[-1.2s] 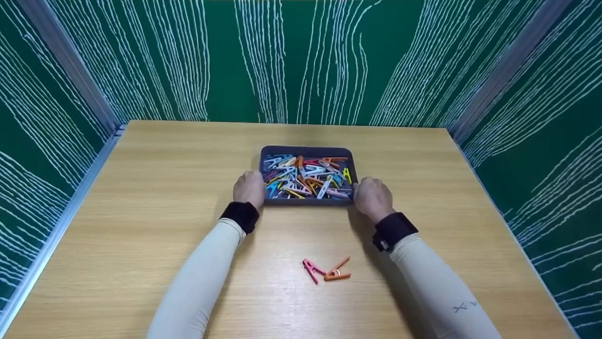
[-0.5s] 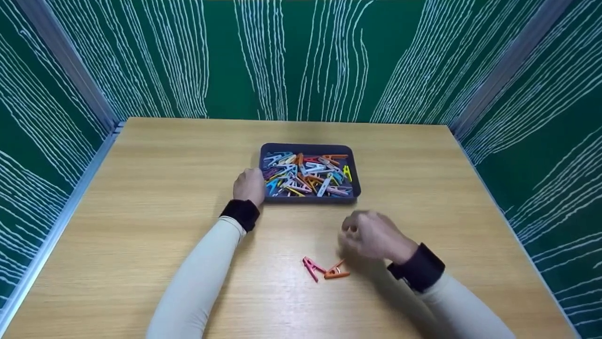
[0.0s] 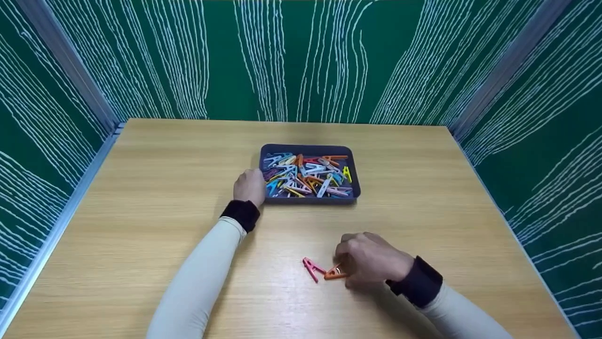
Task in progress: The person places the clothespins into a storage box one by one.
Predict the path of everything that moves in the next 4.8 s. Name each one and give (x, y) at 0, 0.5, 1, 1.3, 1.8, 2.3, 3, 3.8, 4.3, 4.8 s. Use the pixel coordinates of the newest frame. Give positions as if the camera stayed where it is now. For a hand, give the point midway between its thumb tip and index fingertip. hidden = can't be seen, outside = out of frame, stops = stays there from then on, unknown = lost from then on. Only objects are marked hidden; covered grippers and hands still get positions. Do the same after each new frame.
orange clothespin: (336, 272) (337, 272) (339, 206) (340, 176) (341, 170) stops
pinkish-red clothespin: (311, 267) (311, 267) (311, 267) (311, 267) (311, 267) (311, 267) (311, 267) (310, 268) (311, 266) (320, 207)
right hand: (353, 272) (354, 265) (354, 212) (354, 182) (358, 169) (358, 177) (341, 219) (327, 276) (336, 270) (332, 213)

